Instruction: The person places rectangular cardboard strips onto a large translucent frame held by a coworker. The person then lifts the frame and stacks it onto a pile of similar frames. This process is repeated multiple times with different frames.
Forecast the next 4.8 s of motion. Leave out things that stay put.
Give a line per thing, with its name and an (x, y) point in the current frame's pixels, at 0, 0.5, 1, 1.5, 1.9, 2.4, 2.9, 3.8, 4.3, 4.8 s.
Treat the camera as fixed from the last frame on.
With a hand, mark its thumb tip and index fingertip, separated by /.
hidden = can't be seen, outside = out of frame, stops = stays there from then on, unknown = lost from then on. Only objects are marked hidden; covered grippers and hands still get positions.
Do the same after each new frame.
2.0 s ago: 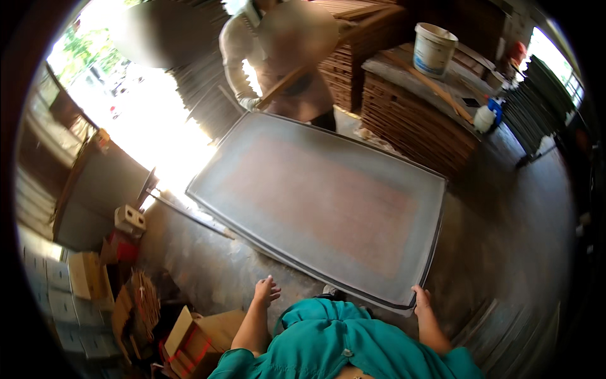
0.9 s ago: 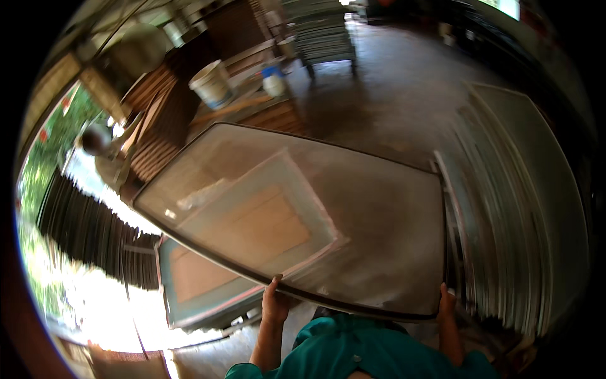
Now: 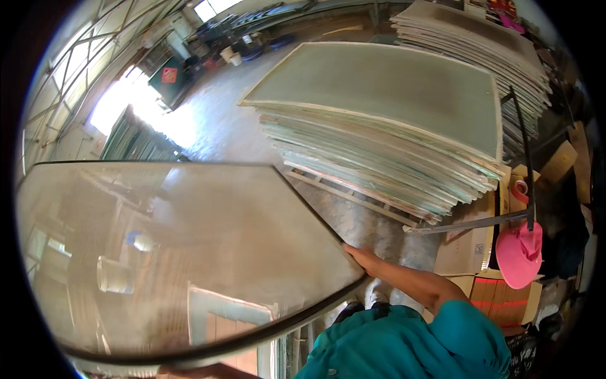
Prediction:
black-edged mesh frame: (175, 256) (239, 109) (394, 73) (406, 72) (367, 67) (368, 79) (302, 95) stops
brown cardboard strip: hidden hidden hidden hidden hidden hidden (245, 377) outside outside outside
left hand: (164, 368)/(155, 344) (167, 291)/(162, 273) (292, 136)/(306, 139) (333, 125)/(337, 142) (318, 103)/(311, 116) (330, 114)/(317, 129) (306, 332)/(307, 333) outside outside outside
right hand: (345, 247)/(343, 257) (407, 162)/(394, 169) (503, 157)/(494, 163) (499, 149)/(506, 158) (502, 145)/(506, 150) (503, 142)/(512, 139) (335, 245)/(325, 242) (262, 344)/(248, 344) (250, 340)/(234, 342) (258, 334)/(241, 336)

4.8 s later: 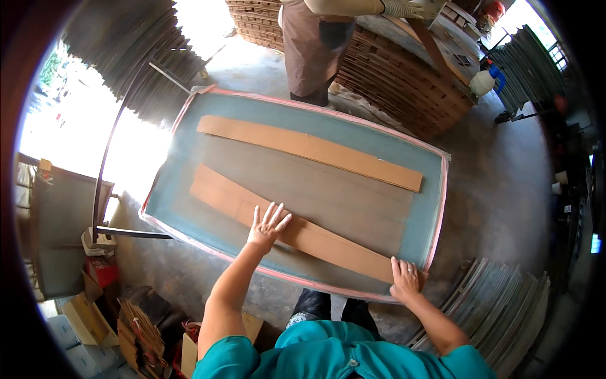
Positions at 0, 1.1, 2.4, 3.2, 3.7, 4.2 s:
pink-edged green mesh frame: (298, 188) (298, 188) (298, 188) (298, 188) (302, 195) (300, 203)
brown cardboard strip: (298, 234) (303, 191) hidden hidden hidden hidden
left hand: (271, 234)/(288, 214) (278, 313)/(271, 299) (313, 301)/(307, 293) (276, 310)/(268, 305) (278, 294)/(269, 289) (243, 263)/(254, 265)
right hand: (395, 284)/(395, 259) (393, 320)/(397, 309) (395, 341)/(396, 338) (409, 297)/(408, 295) (409, 277)/(414, 277) (417, 303)/(415, 302)

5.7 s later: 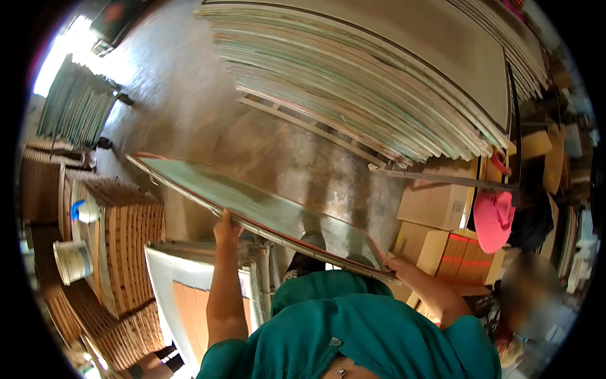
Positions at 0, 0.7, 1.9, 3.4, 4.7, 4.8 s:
pink-edged green mesh frame: (260, 210) (162, 158) outside hidden hidden hidden
brown cardboard strip: hidden hidden hidden (242, 361) (232, 342) (232, 342)
left hand: (226, 211)/(232, 213) (59, 210)/(64, 195) (334, 7)/(334, 21) (329, 358)/(330, 356) (261, 369)/(261, 367) (261, 370)/(261, 368)
right hand: (376, 254)/(374, 260) (302, 194)/(305, 201) (516, 137)/(510, 144) (255, 324)/(234, 321) (223, 303)/(207, 308) (223, 304)/(209, 309)

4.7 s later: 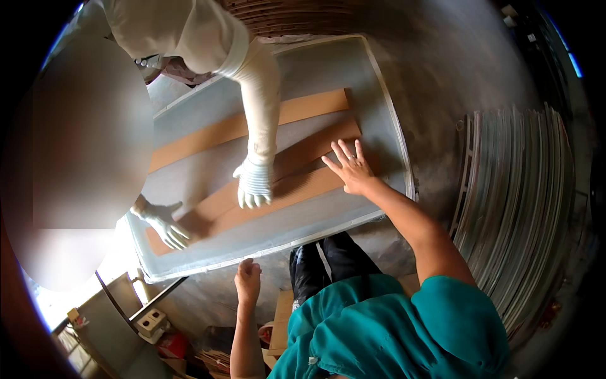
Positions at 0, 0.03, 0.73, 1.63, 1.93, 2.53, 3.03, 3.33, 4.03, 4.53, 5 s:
cream-edged mesh frame: (275, 161) (275, 161) (275, 161) (275, 161) (275, 161) (275, 161) (268, 159) (260, 164) (260, 170) (308, 196) (454, 223)
left hand: (255, 266)/(251, 261) (254, 267)/(251, 262) (263, 258)/(262, 252) (292, 262)/(291, 259) (294, 261)/(294, 260) (285, 285)/(285, 284) (293, 295)/(291, 294) (304, 310)/(303, 307) (230, 269)/(241, 260) (218, 282)/(227, 277) (443, 247)/(443, 242)
right hand: (348, 182)/(327, 159) (348, 184)/(329, 163) (383, 260)/(386, 257) (431, 23)/(430, 34) (408, 57)/(406, 69) (417, 186)/(418, 182) (391, 181)/(398, 179) (389, 182)/(398, 176) (405, 206)/(401, 205) (435, 251)/(425, 259) (433, 298)/(425, 297)

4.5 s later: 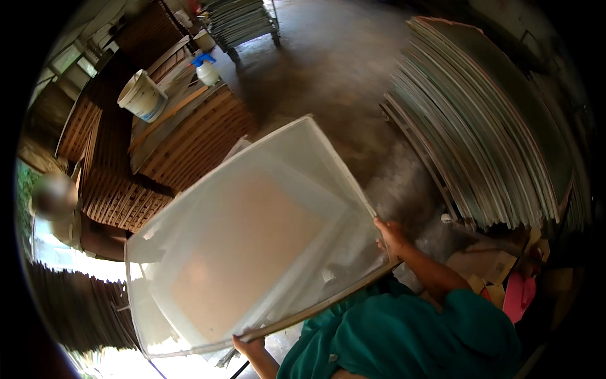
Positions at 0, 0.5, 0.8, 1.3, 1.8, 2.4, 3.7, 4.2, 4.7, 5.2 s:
cream-edged mesh frame: (251, 246) (355, 188) (379, 200) (392, 189) (362, 22) (504, 55) (487, 53) stops
left hand: (233, 335)/(237, 330) (328, 209)/(332, 206) (370, 162)/(374, 167) (369, 156)/(374, 161) outside (412, 14)/(409, 17) (468, 102)/(465, 106) (364, 244)/(360, 241) (399, 320)/(397, 319) (338, 326)/(336, 325)
right hand: (378, 218)/(380, 231) (454, 254)/(448, 261) (437, 287)/(433, 290) (445, 284)/(441, 287) (442, 136)/(434, 142) (551, 153)/(546, 156) (537, 132)/(538, 130) (432, 175)/(430, 174) (412, 185)/(412, 188) (375, 205)/(374, 206)

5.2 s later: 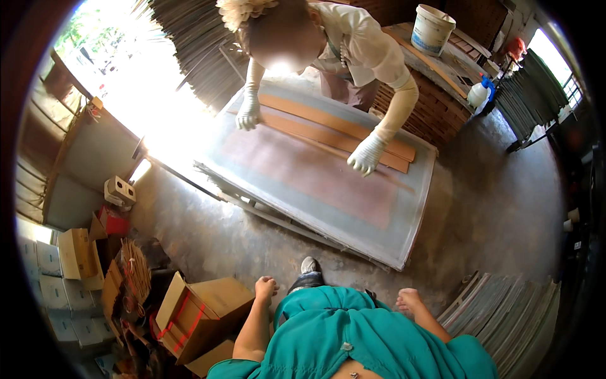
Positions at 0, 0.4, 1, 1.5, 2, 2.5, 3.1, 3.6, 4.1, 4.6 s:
white mesh frame: (317, 171) (317, 171) (317, 171) (317, 171) (317, 171) (315, 176) (313, 172) (321, 172) (325, 174) (317, 183)
left hand: (273, 282)/(274, 280) (263, 275)/(264, 273) (278, 252)/(279, 250) (264, 263)/(263, 259) (263, 269)/(264, 264) (268, 291)/(267, 287) (268, 297)/(266, 295) (271, 269)/(270, 267) (281, 212)/(282, 218) (261, 224)/(265, 226)
right hand: (400, 293)/(398, 293) (389, 297)/(387, 297) (396, 283)/(394, 283) (396, 291)/(393, 293) (397, 267)/(394, 269) (397, 251)/(400, 255) (394, 251)/(400, 253) (398, 250)/(403, 254) (406, 246)/(407, 251) (402, 294)/(393, 299)

